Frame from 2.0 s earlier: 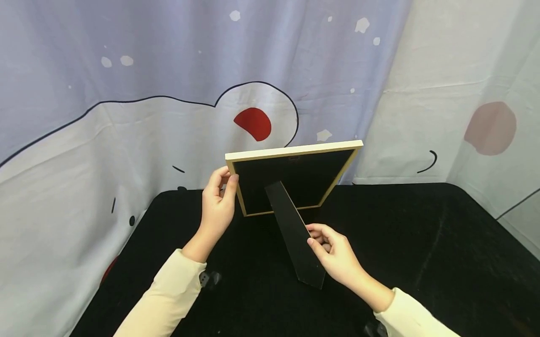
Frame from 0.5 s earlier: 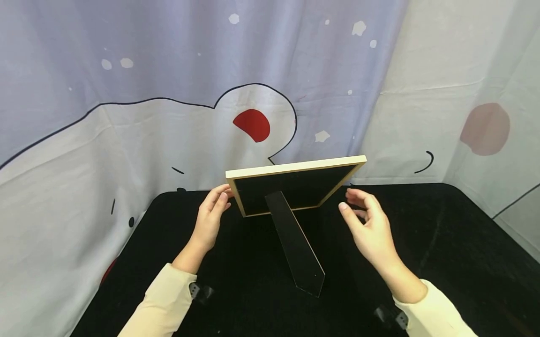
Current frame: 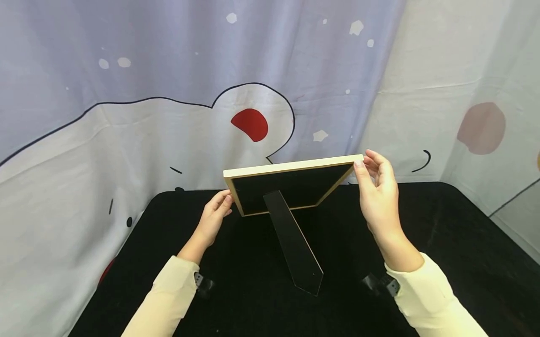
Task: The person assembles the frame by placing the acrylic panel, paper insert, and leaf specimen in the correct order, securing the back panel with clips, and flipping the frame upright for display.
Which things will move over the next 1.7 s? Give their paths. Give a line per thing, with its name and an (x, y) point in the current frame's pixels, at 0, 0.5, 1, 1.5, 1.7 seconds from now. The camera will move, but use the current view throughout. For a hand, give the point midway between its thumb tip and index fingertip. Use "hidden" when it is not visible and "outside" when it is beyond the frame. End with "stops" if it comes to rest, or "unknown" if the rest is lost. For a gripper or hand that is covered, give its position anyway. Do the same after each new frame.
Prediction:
left hand: (232, 194) (238, 197) (239, 198) (243, 206) (244, 210)

